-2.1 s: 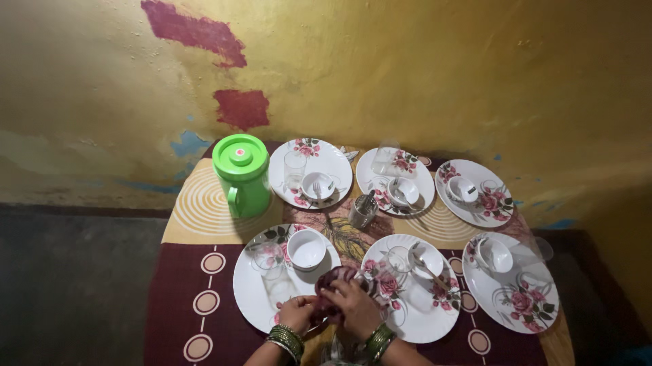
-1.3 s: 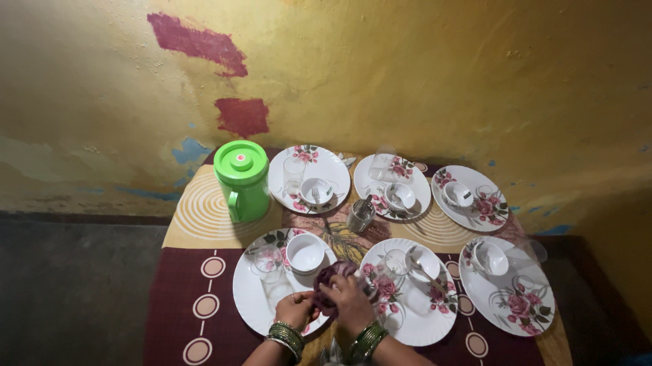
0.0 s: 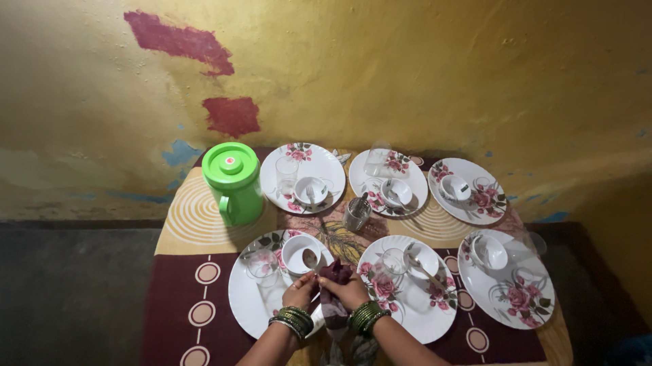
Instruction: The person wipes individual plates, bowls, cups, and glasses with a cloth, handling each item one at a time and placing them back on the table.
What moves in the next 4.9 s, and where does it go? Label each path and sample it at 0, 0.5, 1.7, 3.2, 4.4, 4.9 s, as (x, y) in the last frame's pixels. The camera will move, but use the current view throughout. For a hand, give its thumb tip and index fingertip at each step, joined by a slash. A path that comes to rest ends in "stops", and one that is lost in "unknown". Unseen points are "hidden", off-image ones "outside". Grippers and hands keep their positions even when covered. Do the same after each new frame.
maroon cloth: (334, 287) (343, 315) (367, 329) (342, 253) hidden hidden
small white bowl: (396, 192) (396, 192) (396, 192) (396, 192) (407, 173) (403, 173)
steel spoon: (394, 196) (394, 196) (394, 196) (394, 196) (409, 179) (405, 178)
left hand: (314, 279)/(313, 272) (308, 270)/(301, 263) (312, 262)/(308, 268) (338, 252)/(338, 231) unknown
right hand: (322, 281)/(324, 277) (332, 317)/(338, 307) (354, 333)/(358, 321) (424, 208)/(423, 209) (414, 186)/(417, 184) (414, 173)/(415, 174)

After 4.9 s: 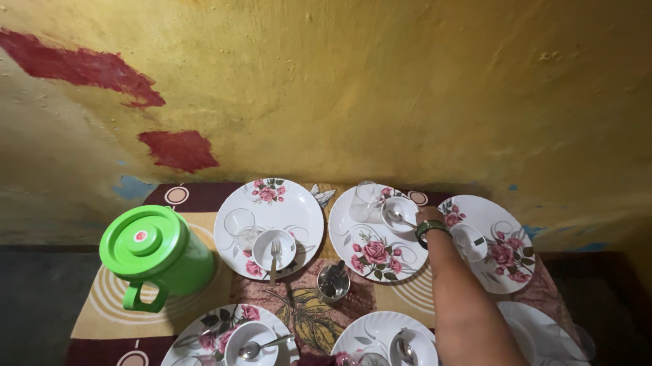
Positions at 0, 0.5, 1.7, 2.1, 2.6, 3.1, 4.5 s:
white bowl with leaf pattern: (470, 243) (470, 243) (469, 242) (473, 244) (464, 315) outside outside
steel fork: hidden hidden (466, 244) (469, 249) (459, 321) outside outside
right hand: (415, 211)/(417, 211) (428, 200)/(429, 204) (457, 259)/(461, 252) (461, 261)/(466, 255) (454, 345)/(457, 336) outside outside

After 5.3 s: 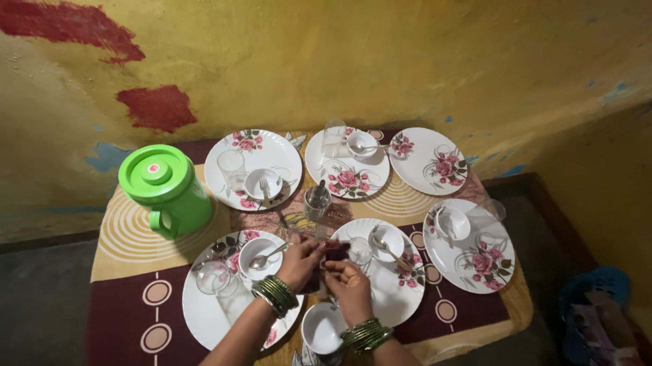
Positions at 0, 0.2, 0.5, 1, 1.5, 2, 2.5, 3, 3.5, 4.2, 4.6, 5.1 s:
maroon cloth: (326, 259) (332, 258) (335, 264) (324, 237) (303, 244) (308, 239) (327, 213) (315, 228) (328, 208) (307, 270) (307, 277) (311, 274)
steel fork: (322, 270) (318, 269) (320, 273) (308, 242) hidden hidden hidden hidden hidden (281, 218) (278, 212) (282, 221)
left hand: (324, 246)/(327, 245) (316, 238)/(323, 248) (317, 245)/(323, 254) (309, 254)/(319, 258) (311, 268)/(321, 260) (309, 259)/(309, 253) (312, 256)/(316, 246) (311, 255)/(317, 241) (309, 250)/(313, 240) (286, 230)/(297, 221) (277, 222)/(291, 216) (289, 231)/(303, 221)
right hand: (327, 274)/(326, 264) (335, 266)/(347, 250) (332, 276)/(329, 263) (318, 254)/(320, 242) (328, 255)/(317, 245) (324, 249)/(324, 238) (335, 228)/(336, 219) (329, 244)/(326, 232) (334, 221)/(337, 211) (305, 269)/(303, 254) stops

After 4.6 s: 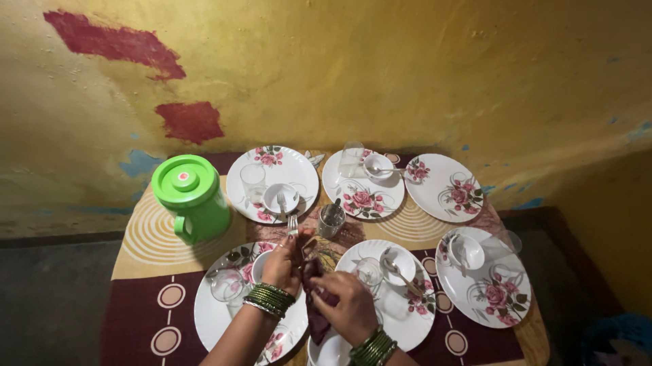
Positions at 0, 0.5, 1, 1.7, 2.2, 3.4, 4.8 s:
maroon cloth: (318, 295) (322, 292) (354, 286) (381, 272) (384, 266) (365, 229) (376, 248)
white bowl with leaf pattern: (330, 349) (330, 349) (330, 349) (330, 349) (330, 349) (349, 243) (352, 232)
steel fork: (293, 229) (298, 237) (313, 250) (276, 320) (264, 334) hidden hidden
left hand: (291, 239)/(305, 233) (303, 248)/(318, 240) (307, 261)/(317, 262) (276, 338)/(268, 311) (307, 349)/(309, 319) (344, 269)/(346, 262) (337, 253)/(340, 246)
right hand: (315, 290)/(316, 276) (318, 287)/(319, 274) (355, 288)/(358, 275) (384, 273)/(387, 260) (386, 269)/(389, 257) (368, 228)/(370, 219) (389, 235)/(386, 224)

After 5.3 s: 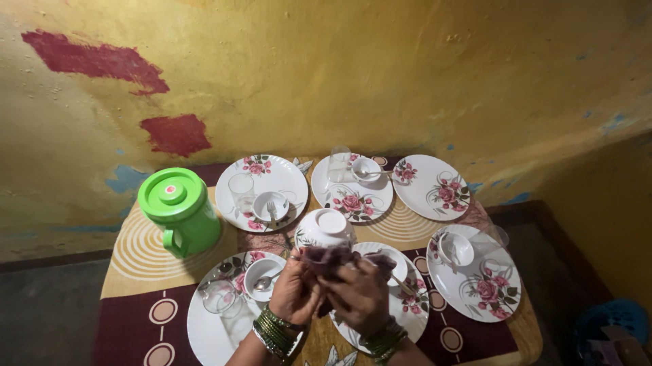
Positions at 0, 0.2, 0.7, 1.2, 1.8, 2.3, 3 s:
maroon cloth: (334, 261) (357, 250) (348, 244) (348, 242) (358, 295) (339, 311) (325, 309)
white bowl with leaf pattern: (325, 232) (325, 241) (324, 249) (322, 249) (321, 294) (323, 271) (320, 275)
left hand: (310, 253)/(312, 245) (310, 254)/(312, 245) (312, 264)/(315, 250) (314, 264)/(318, 250) (306, 269)/(314, 255) (329, 277)/(320, 249) (306, 262)/(313, 251)
right hand: (330, 288)/(329, 278) (361, 258)/(363, 244) (352, 259)/(348, 249) (349, 266)/(342, 262) (347, 280)/(334, 264) (334, 284)/(328, 279) (326, 312)/(317, 295)

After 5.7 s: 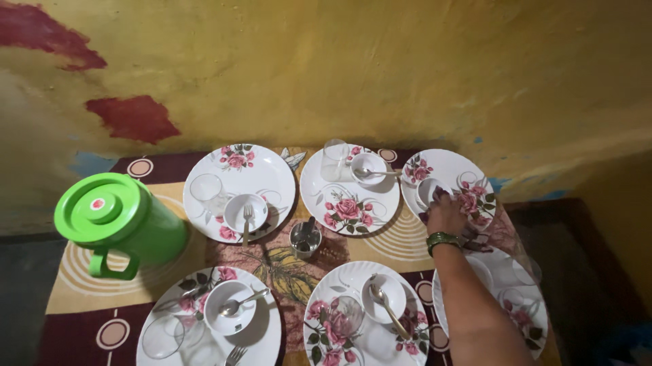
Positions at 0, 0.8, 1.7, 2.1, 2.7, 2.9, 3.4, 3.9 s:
maroon cloth: (453, 216) (381, 306) (284, 283) (298, 276) (306, 290) (311, 282) (301, 287) (296, 326)
white bowl with leaf pattern: (432, 193) (429, 210) stops
steel fork: (234, 357) (238, 333) hidden hidden hidden hidden hidden (288, 261)
left hand: (261, 347)/(249, 351) (248, 349)/(232, 339) (289, 277)/(300, 275) (292, 281)/(304, 274) (282, 296)/(289, 287) (290, 303)/(297, 289) (291, 298)/(297, 282) (288, 290)/(299, 279)
right hand: (433, 211)/(433, 209) (377, 300)/(378, 282) (298, 295)/(291, 281) (308, 291)/(300, 274) (316, 307)/(318, 289) (317, 297)/(316, 279) (311, 302)/(308, 284) (303, 333)/(304, 314)

